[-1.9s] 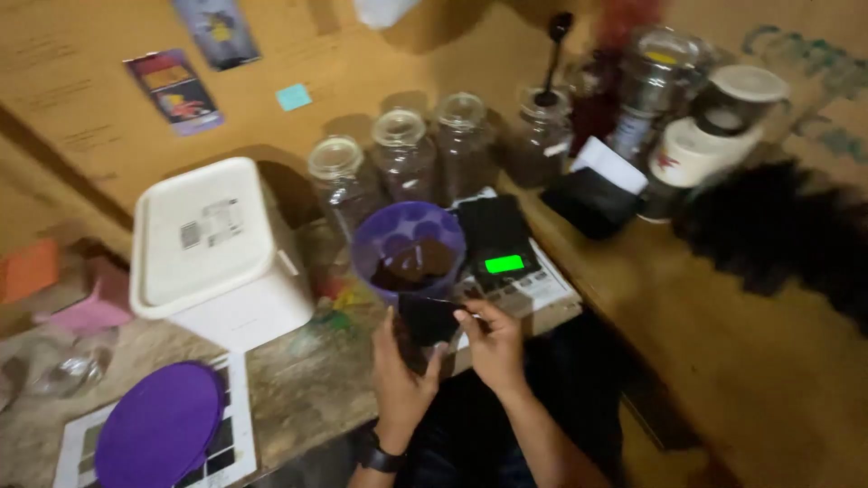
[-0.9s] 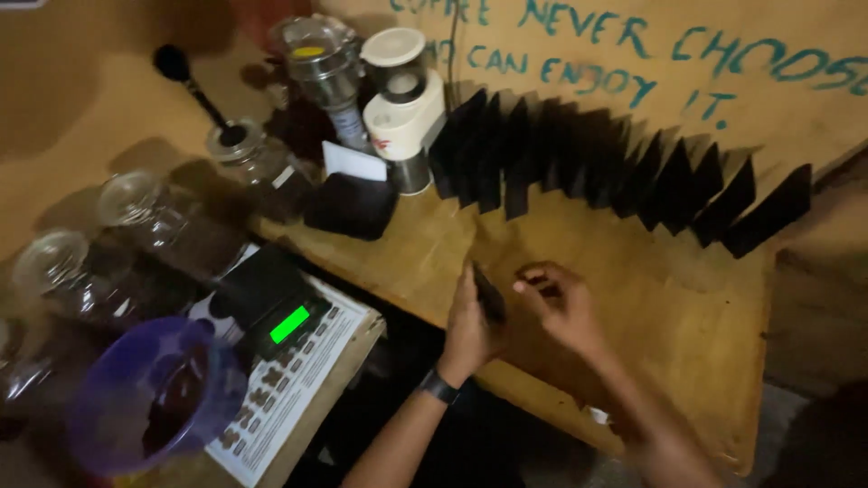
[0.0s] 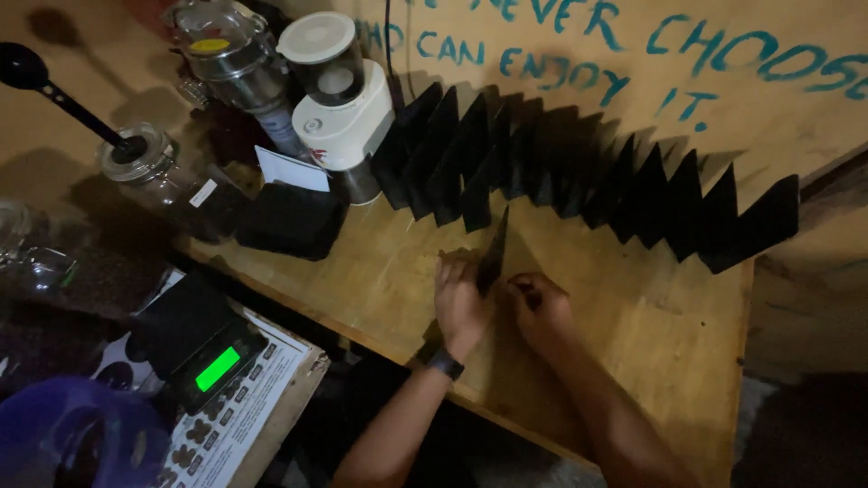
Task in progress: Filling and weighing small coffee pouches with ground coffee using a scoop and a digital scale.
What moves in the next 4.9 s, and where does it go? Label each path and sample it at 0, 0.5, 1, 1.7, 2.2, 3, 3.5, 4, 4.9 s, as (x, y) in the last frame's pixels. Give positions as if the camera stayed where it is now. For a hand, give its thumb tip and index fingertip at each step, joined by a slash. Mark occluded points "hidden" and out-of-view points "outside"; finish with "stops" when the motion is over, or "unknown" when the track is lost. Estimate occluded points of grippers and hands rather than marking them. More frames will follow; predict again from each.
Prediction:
black coffee pouch: (494, 255) (497, 227) (496, 217) (495, 214) (495, 214) (495, 214) (495, 214) hidden hidden
black coffee pouch: hidden hidden hidden hidden hidden hidden (288, 213) (304, 202) (191, 230)
left hand: (493, 281)/(475, 272) (501, 249)/(477, 250) (492, 240)/(480, 251) (480, 257)/(477, 252) (390, 317)/(397, 295) outside outside outside outside
right hand: (508, 287)/(510, 284) (508, 282)/(507, 280) (504, 284)/(504, 284) (504, 288)/(504, 285) (518, 292)/(514, 281) (469, 292)/(466, 280) (314, 233)/(319, 220) (347, 226)/(333, 211) (230, 229)/(236, 229)

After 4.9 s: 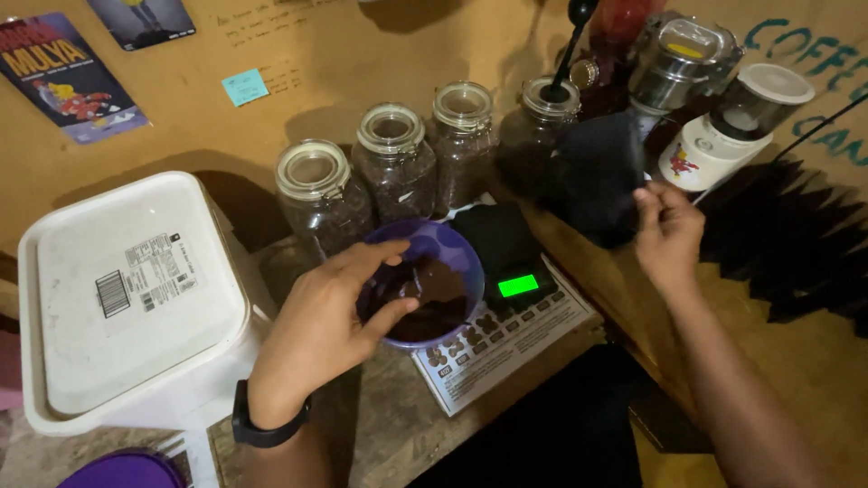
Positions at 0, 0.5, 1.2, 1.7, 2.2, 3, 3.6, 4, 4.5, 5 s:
black coffee pouch: (599, 176) (457, 269) (395, 258) (401, 236) (410, 236) (413, 242) (438, 249) (439, 241) (416, 247) (398, 230)
left hand: (413, 303)/(409, 248) (406, 271)/(408, 246) (377, 250)/(380, 253) (425, 273)/(412, 258) (422, 270)/(419, 265) (427, 275)/(419, 285) (416, 264)/(415, 273) (436, 268)/(432, 273) (425, 242)/(395, 207) (419, 244)/(349, 192)
right hand: (644, 191)/(639, 193) (515, 265)/(515, 256) (411, 287)/(411, 271) (423, 291)/(421, 265) (427, 297)/(424, 275) (440, 278)/(432, 274) (460, 269)/(462, 289) (447, 258)/(456, 287) (430, 283)/(434, 274) (448, 275)/(446, 274)

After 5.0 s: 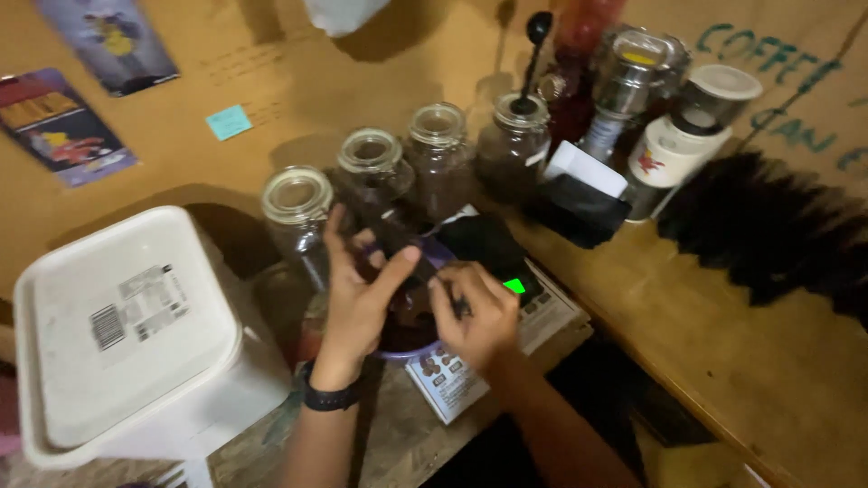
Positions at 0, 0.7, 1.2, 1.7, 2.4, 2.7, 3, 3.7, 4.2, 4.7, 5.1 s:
black coffee pouch: (391, 241) (377, 243) (390, 254) (402, 251) (380, 254) (370, 250) (362, 245) (358, 247) (366, 253) (354, 257) (355, 245)
left hand: (411, 253)/(342, 210) (431, 262)/(331, 208) (368, 227)/(334, 206) (350, 224)/(342, 227) (314, 258)/(304, 258) (297, 255)/(293, 255) (288, 252)/(280, 254) (293, 254)/(287, 256) (301, 269)/(298, 269) (285, 261)/(287, 254) (294, 246)/(272, 224)
right hand: (440, 280)/(438, 280) (413, 293)/(407, 317) (423, 292)/(434, 324) (431, 290)/(437, 314) (431, 285)/(422, 271) (424, 285)/(416, 259) (419, 277)/(413, 266) (415, 277)/(415, 274) (428, 273)/(425, 277) (410, 281)/(402, 267) (410, 277)/(403, 268)

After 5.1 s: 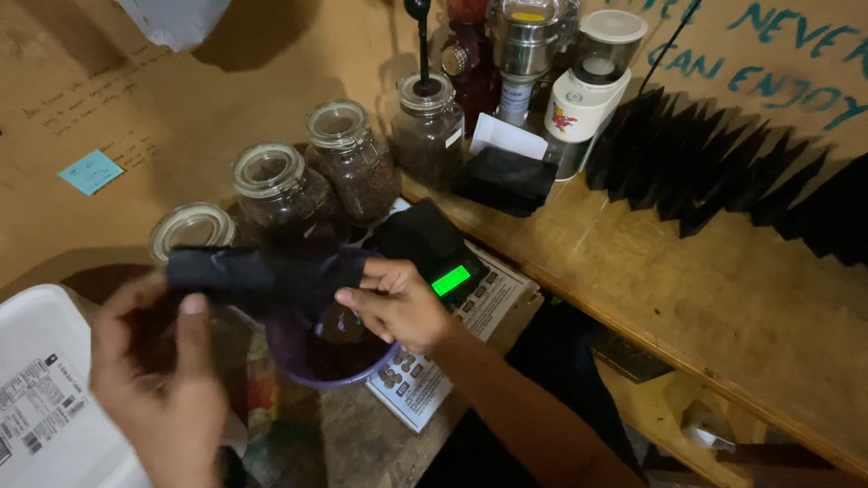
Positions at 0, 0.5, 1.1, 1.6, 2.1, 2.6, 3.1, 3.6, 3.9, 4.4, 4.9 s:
black coffee pouch: (266, 279) (249, 272) (186, 277) (254, 264) (273, 307) (322, 304) (344, 277) (335, 283) stops
small dark coffee scoop: hidden hidden hidden hidden (380, 335) (406, 329) (399, 328) (391, 328) (387, 328) (394, 327) (400, 326)
left hand: (188, 301)/(154, 283) (313, 281)/(252, 260) (250, 289)/(200, 261) (301, 288)/(257, 283) (316, 318)/(281, 314) (340, 320)/(303, 320) (355, 304)/(316, 277) (348, 303)/(310, 283) (347, 307)/(308, 285) (348, 305)/(306, 277) (346, 304)/(308, 287)
right hand: (339, 296)/(330, 288) (327, 314)/(315, 305) (359, 333)/(353, 312) (360, 354)/(368, 339) (404, 348)/(391, 340) (428, 335)/(427, 333) (405, 304)/(400, 297) (394, 315)/(376, 302) (418, 338)/(413, 343) (422, 317)/(434, 327) (421, 333)/(428, 336)

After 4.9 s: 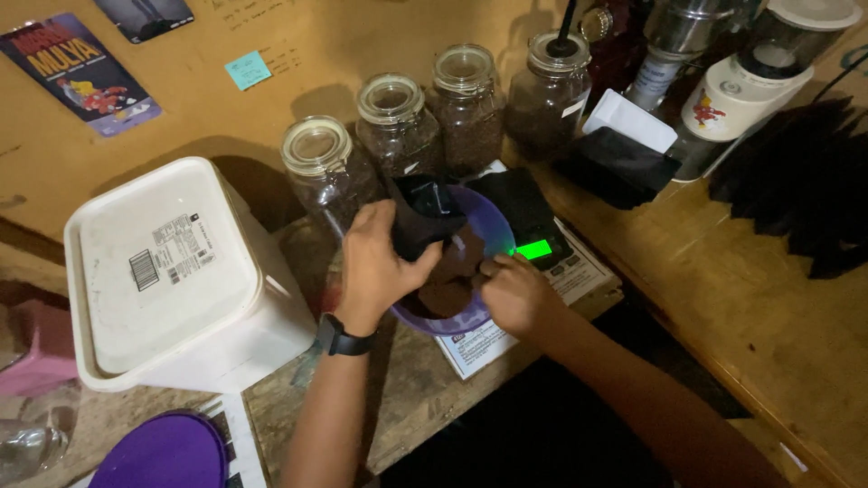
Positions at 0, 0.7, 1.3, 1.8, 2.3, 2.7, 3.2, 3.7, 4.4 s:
black coffee pouch: (423, 216) (410, 209) (382, 191) (347, 195) (331, 198) (337, 200) (344, 201) (352, 204) (359, 206)
small dark coffee scoop: (468, 281) hidden hidden (435, 294) (442, 293) (438, 272) (437, 235) (434, 232) (428, 231)
left hand: (431, 242)/(401, 216) (429, 251)/(386, 208) (416, 227)/(359, 194) (359, 194)/(363, 207) (346, 184)/(343, 193) (354, 187)/(344, 195) (371, 184)/(349, 196) (369, 180)/(337, 191) (384, 187)/(356, 194)
right hand: (486, 293)/(491, 297) (466, 294)/(475, 297) (462, 293)/(451, 296) (449, 294)/(446, 298) (453, 277)/(447, 281) (477, 253)/(469, 249) (488, 224)/(483, 219) (479, 223)/(476, 219) (469, 222)/(463, 221)

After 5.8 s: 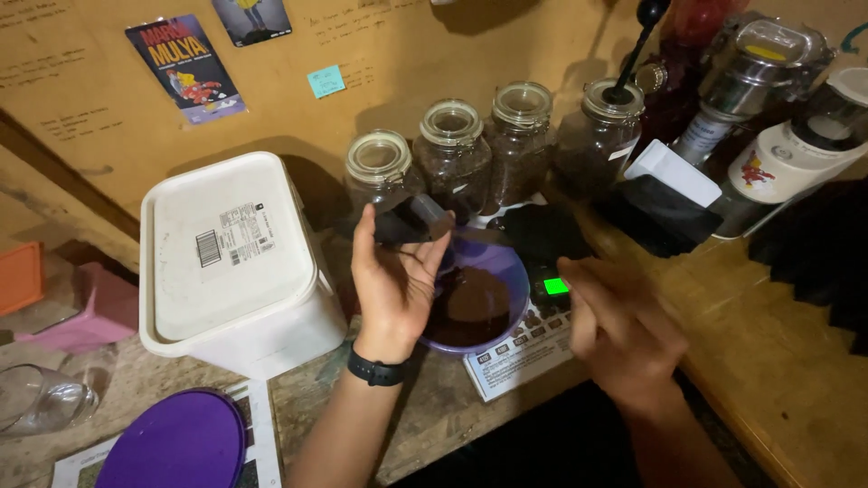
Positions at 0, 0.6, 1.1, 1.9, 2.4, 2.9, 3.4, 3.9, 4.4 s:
small dark coffee scoop: (495, 241) (494, 256) (498, 248) (496, 243) (513, 253) (497, 286) (479, 284) (463, 276) (467, 275)
left hand: (366, 202)/(405, 201) (379, 205)/(406, 202) (394, 217)/(425, 209) (411, 219)/(432, 218) (410, 224)/(423, 214) (398, 226)/(406, 216) (372, 211)/(401, 217) (370, 207)/(403, 213) (372, 207)/(413, 204)
right hand: (592, 270)/(558, 267) (552, 273)/(531, 269) (575, 274)/(548, 271) (585, 265)/(553, 268) (587, 276)/(564, 279) (562, 312)/(528, 294) (504, 289)/(505, 289) (488, 289)/(486, 290) (496, 302)/(502, 304)

